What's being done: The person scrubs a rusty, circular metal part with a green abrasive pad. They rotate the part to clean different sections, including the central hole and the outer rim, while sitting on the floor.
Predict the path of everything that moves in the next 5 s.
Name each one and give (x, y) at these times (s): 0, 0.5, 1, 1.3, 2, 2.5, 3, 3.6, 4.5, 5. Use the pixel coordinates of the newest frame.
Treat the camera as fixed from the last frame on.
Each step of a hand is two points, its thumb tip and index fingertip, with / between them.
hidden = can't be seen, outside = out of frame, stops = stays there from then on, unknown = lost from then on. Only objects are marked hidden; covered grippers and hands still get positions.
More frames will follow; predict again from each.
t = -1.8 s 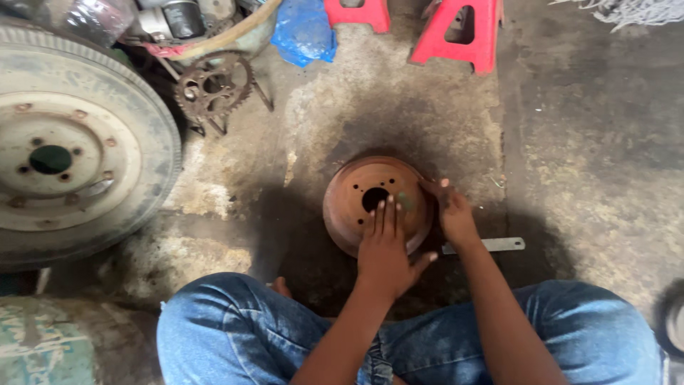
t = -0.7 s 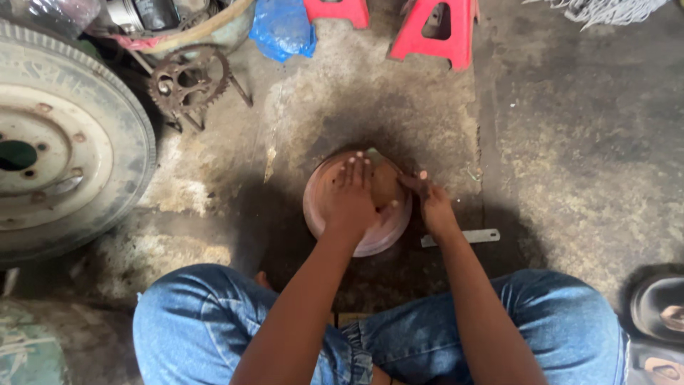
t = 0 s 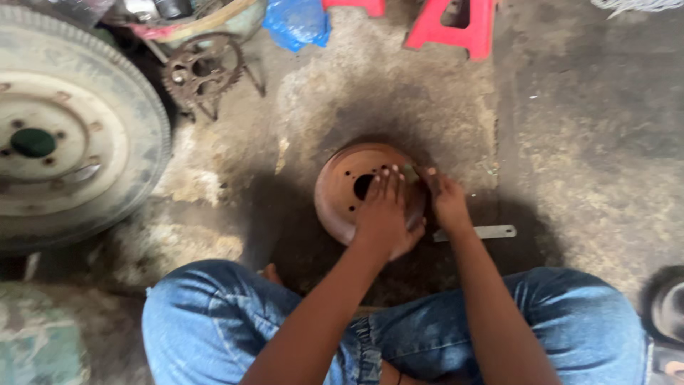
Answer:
green abrasive pad: (406, 172) (343, 176) (398, 151) (354, 171) (374, 144) (404, 190) (348, 163) (388, 160) (392, 158) (421, 187)
left hand: (421, 223)/(397, 175) (382, 212)/(338, 178) (419, 196)/(392, 152) (391, 208)/(345, 174) (412, 188)/(371, 146) (432, 237)/(395, 191) (383, 199)/(341, 165) (419, 204)/(377, 162) (421, 220)/(390, 163) (449, 246)/(412, 188)
right hand: (430, 170)/(418, 173) (426, 169)/(418, 163) (430, 171)/(421, 170) (435, 164)/(420, 167) (435, 168)/(424, 169) (449, 162)/(427, 164) (451, 156)/(428, 161) (461, 179)/(428, 180) (496, 160)/(440, 160) (539, 161)/(461, 145)

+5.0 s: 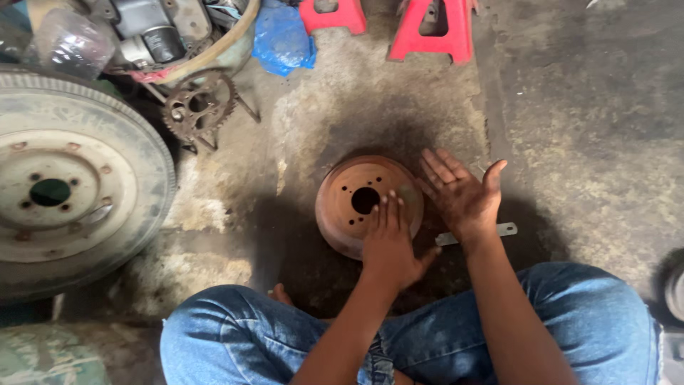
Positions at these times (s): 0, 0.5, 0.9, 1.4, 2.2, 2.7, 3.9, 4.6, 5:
green abrasive pad: (404, 197) (355, 220) (386, 168) (371, 211) (317, 215) hidden (382, 211) (396, 172) (397, 182)
left hand: (438, 251)/(396, 199) (409, 265)/(349, 226) (422, 217)/(378, 174) (418, 259)/(367, 216) (339, 219)/(318, 217) (316, 213)/(316, 202) (395, 249)/(379, 218) (422, 224)/(393, 186) (428, 239)/(395, 195)
right hand: (509, 161)/(437, 152) (507, 157)/(431, 149) (510, 161)/(434, 151) (505, 155)/(431, 149) (523, 145)/(441, 137) (516, 146)/(443, 138) (493, 146)/(434, 142) (480, 146)/(428, 144) (481, 149)/(429, 149)

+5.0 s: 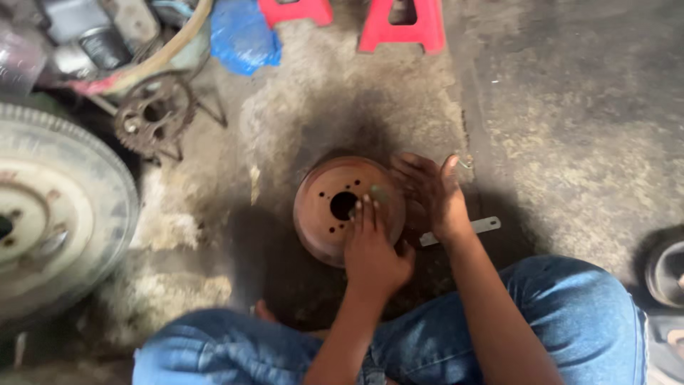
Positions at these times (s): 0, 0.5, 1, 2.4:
green abrasive pad: (375, 195) (381, 224) (369, 191) (362, 190)
left hand: (411, 252)/(374, 209) (405, 272)/(373, 224) (405, 241)/(368, 202) (402, 237)/(361, 201)
right hand: (457, 159)/(405, 158) (464, 161)/(410, 161) (445, 171)/(397, 171) (449, 186)/(404, 185)

